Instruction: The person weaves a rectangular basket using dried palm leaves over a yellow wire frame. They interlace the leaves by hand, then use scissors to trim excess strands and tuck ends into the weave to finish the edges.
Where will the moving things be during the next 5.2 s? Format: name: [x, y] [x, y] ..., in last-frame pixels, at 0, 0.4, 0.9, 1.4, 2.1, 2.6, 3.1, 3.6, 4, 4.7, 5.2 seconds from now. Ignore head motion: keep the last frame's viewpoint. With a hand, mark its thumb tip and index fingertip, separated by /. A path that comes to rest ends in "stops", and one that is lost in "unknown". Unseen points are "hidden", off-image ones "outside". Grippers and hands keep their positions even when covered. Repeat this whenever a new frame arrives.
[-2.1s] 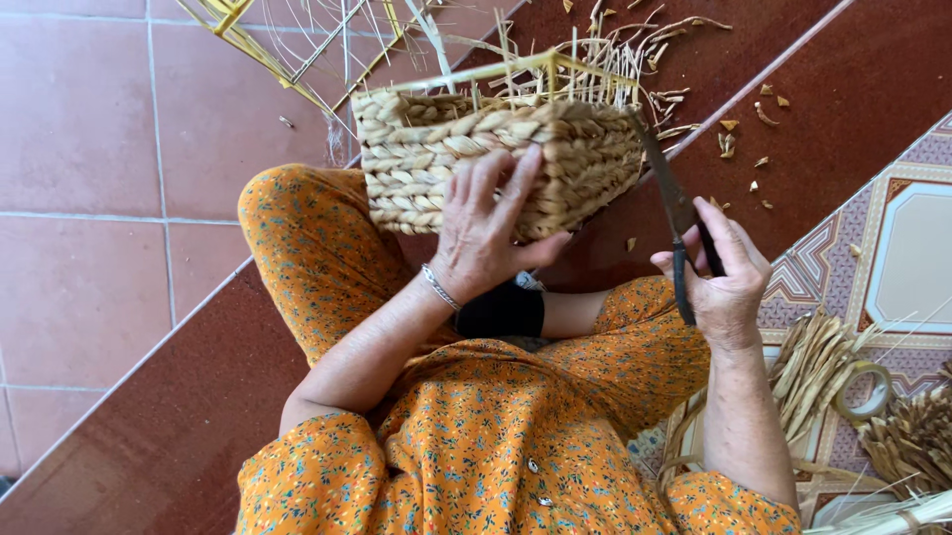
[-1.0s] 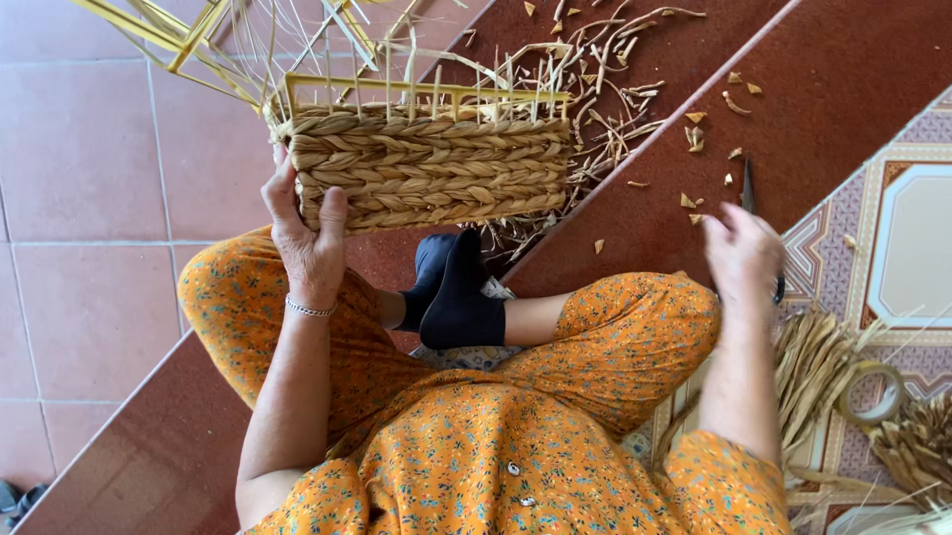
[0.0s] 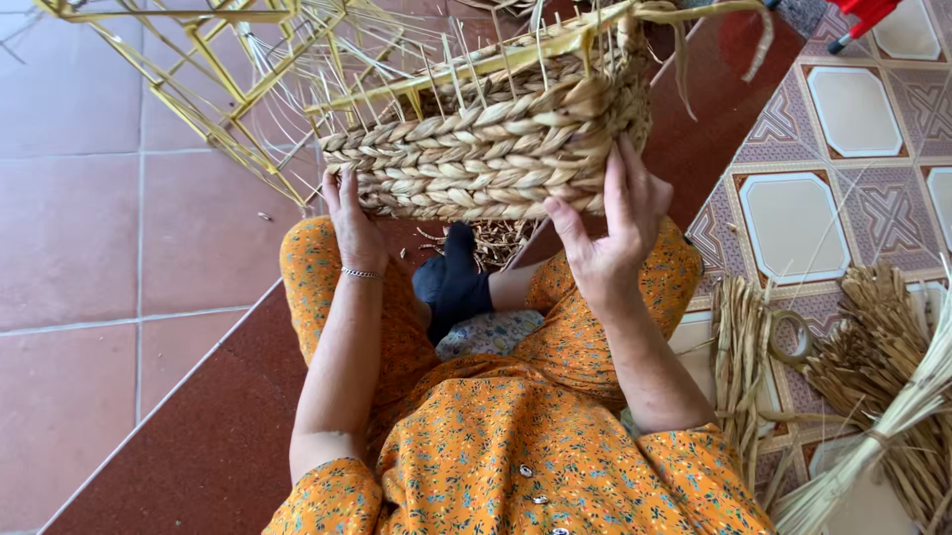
woven rectangular basket on yellow wire frame: [488, 134] [494, 144] [519, 192] [483, 205] [472, 200] [454, 227] [474, 216] [489, 230] [509, 226] [488, 223] [494, 219]
long dried palm leaf strand: hidden hidden hidden hidden hidden hidden [723, 388] [736, 380] [660, 235] [559, 212] [504, 203]
left hand: [355, 177]/[336, 157] [346, 170]/[344, 152] [385, 197]/[404, 190] [375, 223]/[402, 206] [401, 212]/[380, 192] [384, 262]/[355, 230] [400, 245]/[371, 218] [423, 266]/[407, 240] [407, 248]/[405, 228] [428, 220]/[424, 221] [439, 214]/[441, 216]
right hand: [545, 197]/[614, 140] [563, 250]/[623, 209] [491, 300]/[513, 278] [446, 299]/[438, 275] [541, 247]/[565, 216] [544, 293]/[557, 271] [711, 380]/[721, 381] [730, 360]/[725, 359] [680, 266]/[680, 257] [608, 211]/[609, 213] [557, 192]/[556, 183]

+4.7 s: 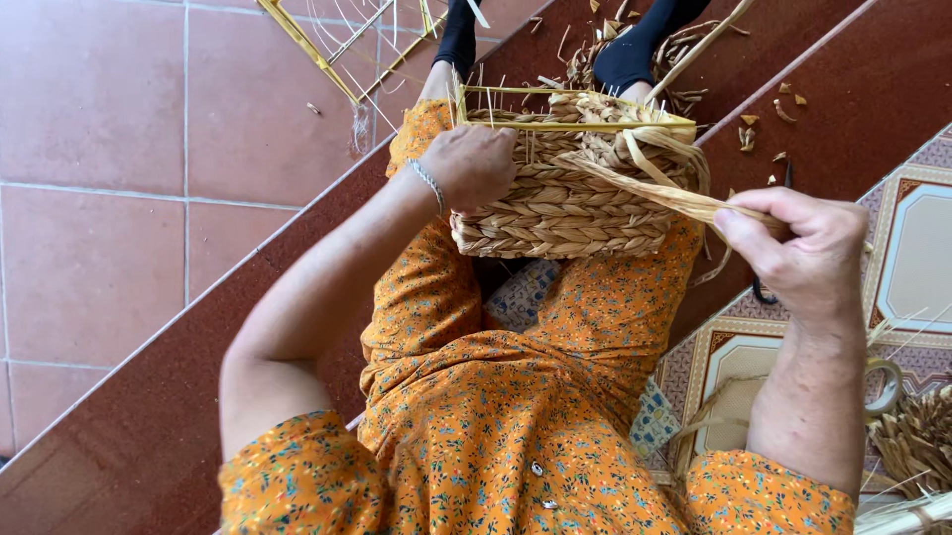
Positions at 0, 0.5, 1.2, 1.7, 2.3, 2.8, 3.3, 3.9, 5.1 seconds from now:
woven rectangular basket on yellow wire frame: [568, 178] [578, 176] [566, 180] [568, 181] [578, 173] [579, 175] [583, 175] [584, 180] [593, 179]
long dried palm leaf strand: [662, 193] [598, 162] [551, 152] [551, 153] [536, 159] [494, 168] [501, 141] [493, 165] [513, 173]
left hand: [501, 157]/[497, 157] [516, 154]/[517, 155] [436, 191]/[430, 199] [370, 224]/[376, 230] [533, 222]/[542, 179] [475, 176]/[470, 128] [519, 189]/[529, 171] [455, 174]/[452, 164] [504, 195]/[517, 158]
right hand: [727, 211]/[728, 215] [669, 168]/[672, 155] [554, 157]/[586, 156] [560, 161]/[583, 156] [513, 279]/[522, 259] [530, 163]/[524, 151] [528, 141]/[532, 138] [513, 164]/[520, 148] [539, 188]/[528, 157]

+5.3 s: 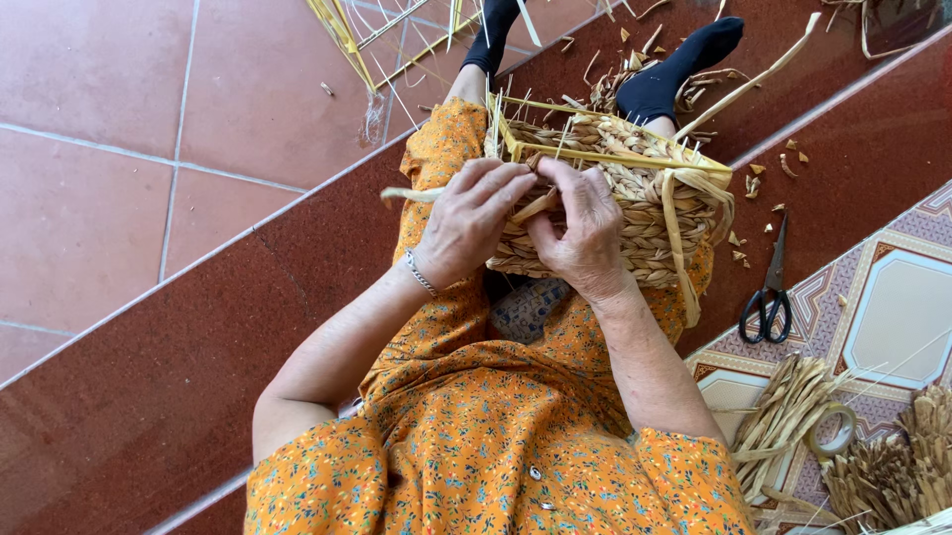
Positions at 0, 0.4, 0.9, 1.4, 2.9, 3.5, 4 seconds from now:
woven rectangular basket on yellow wire frame: [602, 201] [600, 201] [599, 198] [587, 195] [546, 185] [537, 214] [536, 216]
long dried palm leaf strand: [528, 201] [513, 186] [515, 172] [465, 182] [619, 116] [586, 193] [587, 206]
left hand: [502, 212]/[526, 174] [508, 155]/[518, 164] [467, 147]/[463, 154] [395, 169]/[389, 176] [366, 172]/[366, 146] [403, 211]/[377, 189] [610, 259]/[626, 246]
right hand: [538, 202]/[546, 162] [509, 209]/[520, 165] [554, 178]/[550, 159] [516, 175]/[513, 164] [779, 170]/[813, 182] [683, 235]/[688, 221] [673, 233]/[682, 232]

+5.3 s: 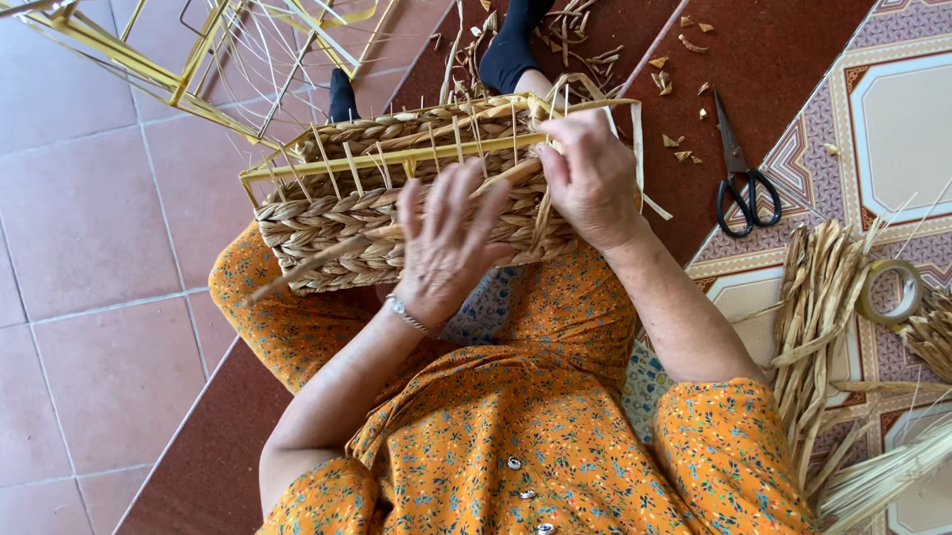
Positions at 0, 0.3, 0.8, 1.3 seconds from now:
woven rectangular basket on yellow wire frame: [419, 201] [413, 203] [418, 204] [438, 208]
long dried palm leaf strand: [498, 181] [506, 181] [524, 158] [510, 221]
left hand: [505, 247]/[494, 190] [518, 199]/[520, 176] [513, 162]/[510, 152] [493, 189]/[482, 179]
right hand: [540, 140]/[547, 130] [535, 171]/[522, 154] [538, 164]/[535, 151] [528, 172]/[535, 172]

